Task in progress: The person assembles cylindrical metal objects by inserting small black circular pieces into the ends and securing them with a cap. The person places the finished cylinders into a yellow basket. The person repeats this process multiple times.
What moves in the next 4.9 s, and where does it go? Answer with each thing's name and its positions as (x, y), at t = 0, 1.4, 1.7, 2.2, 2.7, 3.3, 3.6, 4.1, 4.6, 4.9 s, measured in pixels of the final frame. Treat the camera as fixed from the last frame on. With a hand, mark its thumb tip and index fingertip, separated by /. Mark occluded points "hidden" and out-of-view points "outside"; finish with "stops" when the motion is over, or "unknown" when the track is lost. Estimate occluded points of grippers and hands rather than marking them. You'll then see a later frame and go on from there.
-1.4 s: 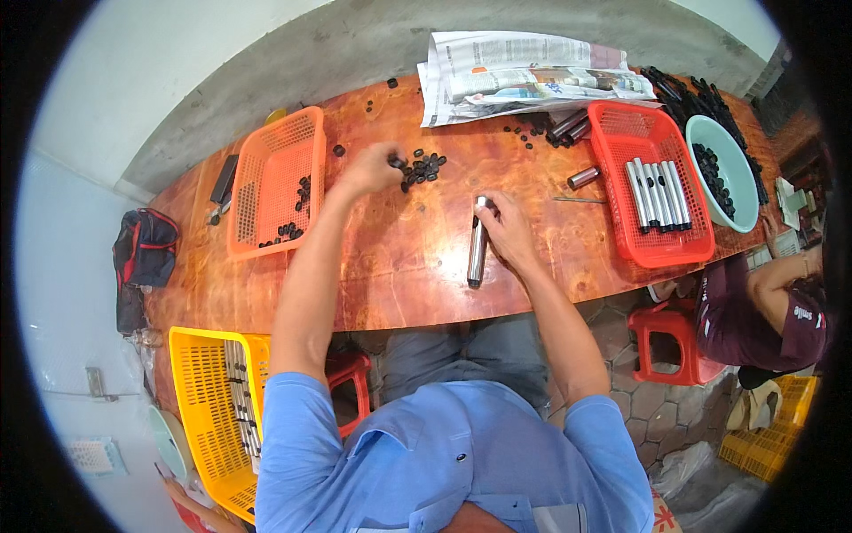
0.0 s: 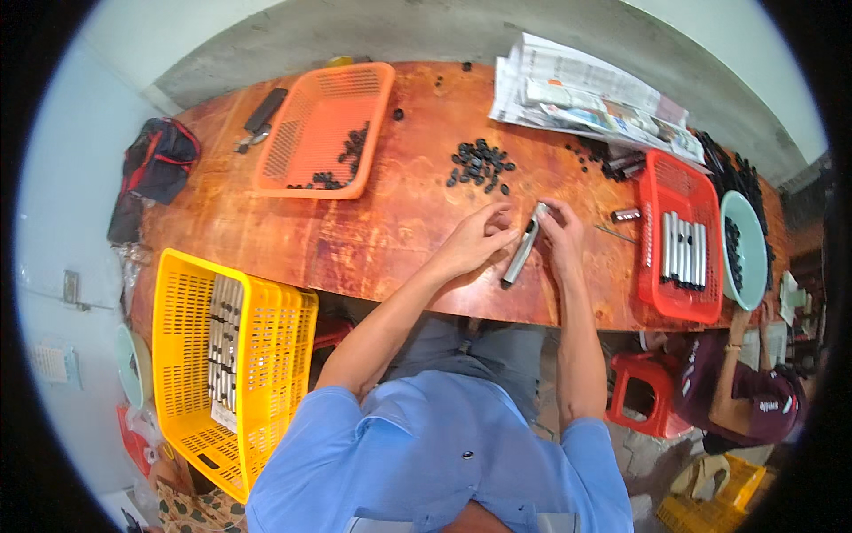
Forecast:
silver metal cylinder: (523, 247) (476, 251) (477, 252) (475, 255) (475, 255) (475, 255) (475, 254) (476, 258) (474, 271) (483, 286)
small black oval button cap: hidden hidden (509, 206) (506, 214) (507, 218) (481, 237) (478, 236) (481, 241) hidden hidden
left hand: (514, 233)/(513, 210) (477, 245)/(485, 231) (478, 245)/(486, 231) (476, 247)/(484, 234) (479, 249)/(485, 231) (480, 248)/(488, 226) (480, 248)/(489, 226) (473, 246)/(486, 233) (474, 249)/(490, 256) (485, 256)/(500, 273)
right hand: (540, 213)/(538, 203) (509, 193)/(507, 182) (512, 204)/(510, 198) (514, 215)/(509, 200) (512, 222)/(515, 211) (490, 245)/(490, 230) (487, 245)/(486, 231) (490, 251)/(490, 237) (495, 253)/(500, 234) (496, 248)/(496, 240)

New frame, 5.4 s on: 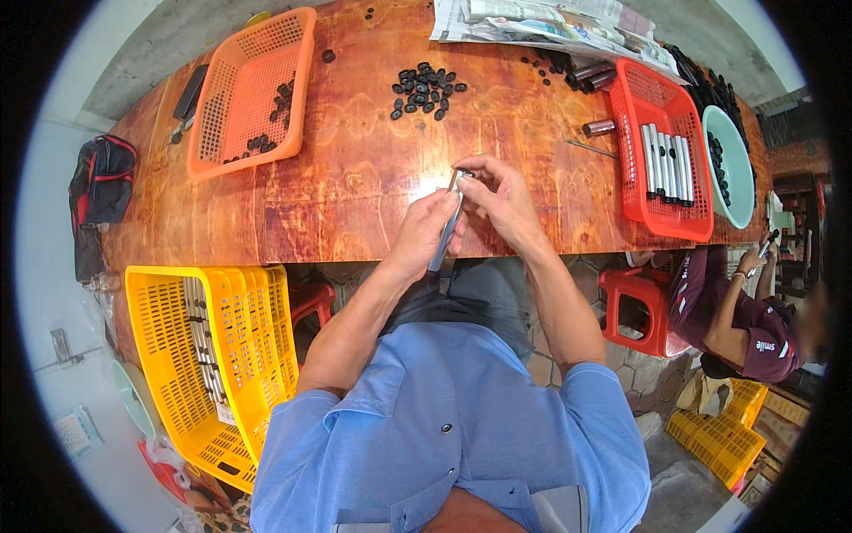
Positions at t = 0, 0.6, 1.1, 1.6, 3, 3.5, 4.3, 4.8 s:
silver metal cylinder: (449, 223) (444, 184) (434, 170) (433, 175) (435, 190) (450, 188) (199, 357) (250, 391)
left hand: (452, 194)/(468, 208) (451, 191)/(447, 168) (446, 182)/(451, 155) (447, 186)/(451, 159) (446, 195)/(449, 168) (442, 191)/(435, 184) (197, 365)/(191, 354) (253, 398)/(242, 393)
right hand: (460, 179)/(456, 169) (477, 165)/(467, 151) (477, 167)/(472, 152) (481, 174)/(478, 158) (465, 134)/(481, 113) (479, 122)/(490, 116) (453, 119)/(463, 102) (332, 222)/(322, 203)

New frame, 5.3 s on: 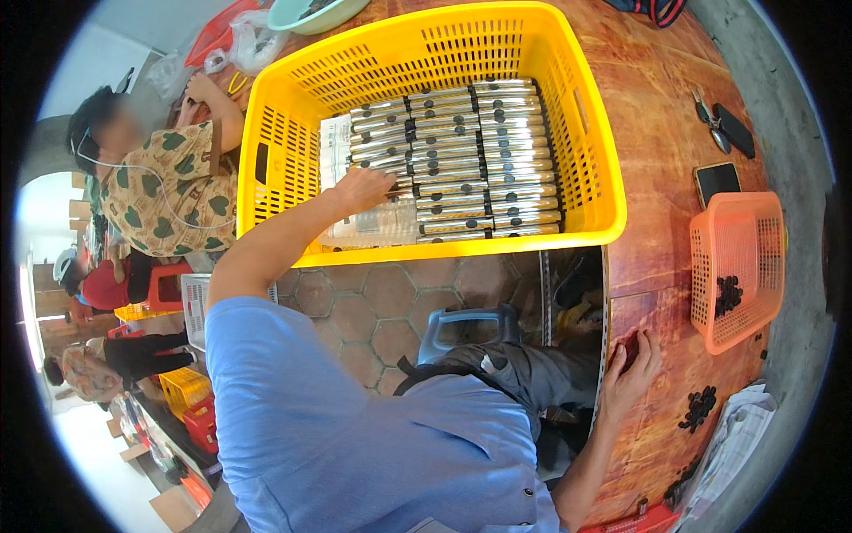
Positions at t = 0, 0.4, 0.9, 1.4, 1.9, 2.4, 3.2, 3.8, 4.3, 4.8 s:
left hand: (387, 199)/(381, 185) (387, 205)/(377, 195) (377, 203)/(370, 194) (362, 186)/(341, 199) (362, 185)/(347, 198) (359, 180)/(343, 197) (353, 176)/(354, 168) (350, 162)/(343, 144) (352, 145)/(350, 156) (361, 146)/(355, 156)

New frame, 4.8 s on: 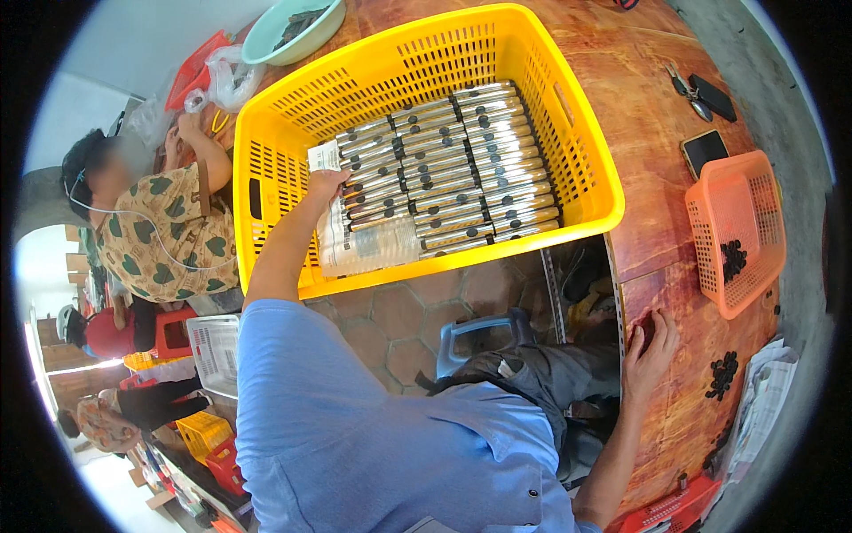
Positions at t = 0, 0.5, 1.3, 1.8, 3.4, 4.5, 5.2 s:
silver metal cylinder: hidden hidden hidden hidden (658, 516) (675, 522) (683, 368)
left hand: (349, 171)/(345, 182) (331, 165)/(333, 163) (340, 149)/(343, 137) (336, 144)/(337, 135) (639, 403)/(656, 397) (645, 410)/(657, 404) (686, 377)/(692, 363)
right hand: (643, 327)/(657, 312) (644, 326)/(657, 311) (645, 328)/(658, 314) (645, 327)/(658, 312) (646, 513)/(647, 512) (659, 526)/(664, 528) (685, 400)/(692, 399)

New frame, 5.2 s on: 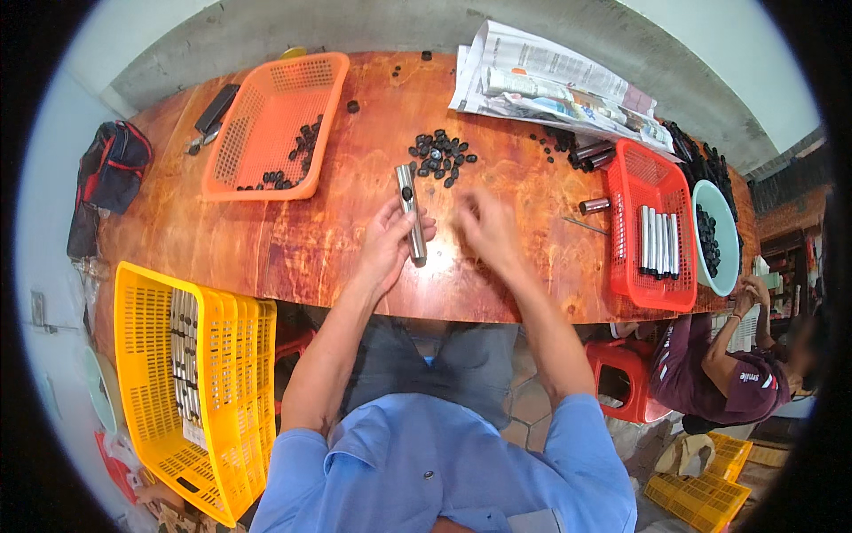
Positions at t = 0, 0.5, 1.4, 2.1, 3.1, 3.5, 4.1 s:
silver metal cylinder: (411, 213) (414, 218) (409, 216) (422, 219) (423, 225) stops
small black oval button cap: hidden hidden (452, 190) (452, 190) (453, 189) (450, 187) (423, 206)
left hand: (414, 214)/(413, 198) (414, 214)/(417, 197) (406, 209)/(414, 196) (419, 213)/(427, 198) stops
right hand: (454, 212)/(462, 200) (454, 183)/(456, 180) (461, 182)/(459, 175) (460, 192)/(462, 182) (457, 193)/(459, 180) (454, 198)/(454, 181) (431, 215)/(428, 200)

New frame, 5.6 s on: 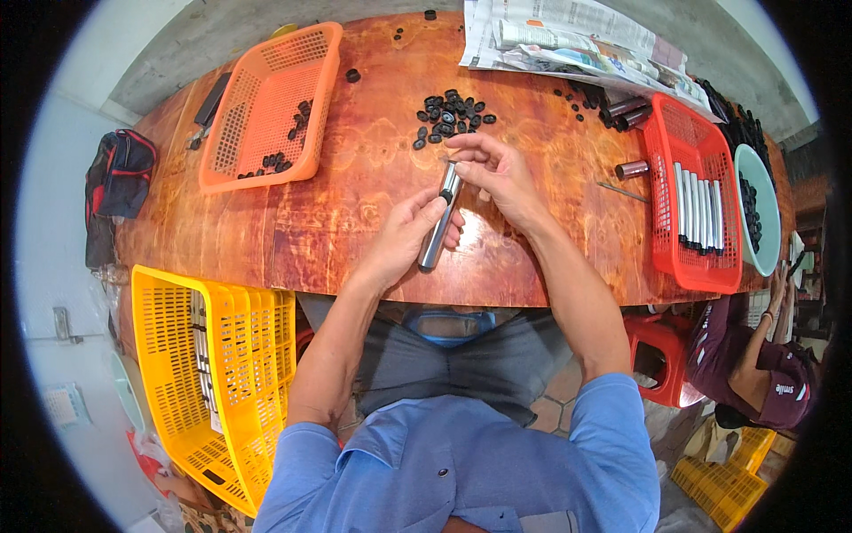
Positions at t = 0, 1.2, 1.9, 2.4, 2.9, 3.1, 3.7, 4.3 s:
silver metal cylinder: (439, 217) (450, 205) (455, 207) (455, 211) (456, 213) (457, 206) (461, 236) (460, 233)
left hand: (442, 194)/(457, 199) (466, 218)/(469, 191) (463, 221)/(469, 196) (462, 225)/(468, 197) (459, 231)/(468, 206) (466, 219)/(467, 193) (459, 244)/(478, 226) (473, 252)/(470, 209)
right hand: (456, 166)/(449, 144) (502, 203)/(498, 190) (493, 186)/(495, 179) (482, 164)/(496, 151) (477, 170)/(492, 149) (497, 153)/(504, 140) (510, 146)/(510, 146) (504, 151)/(506, 150)

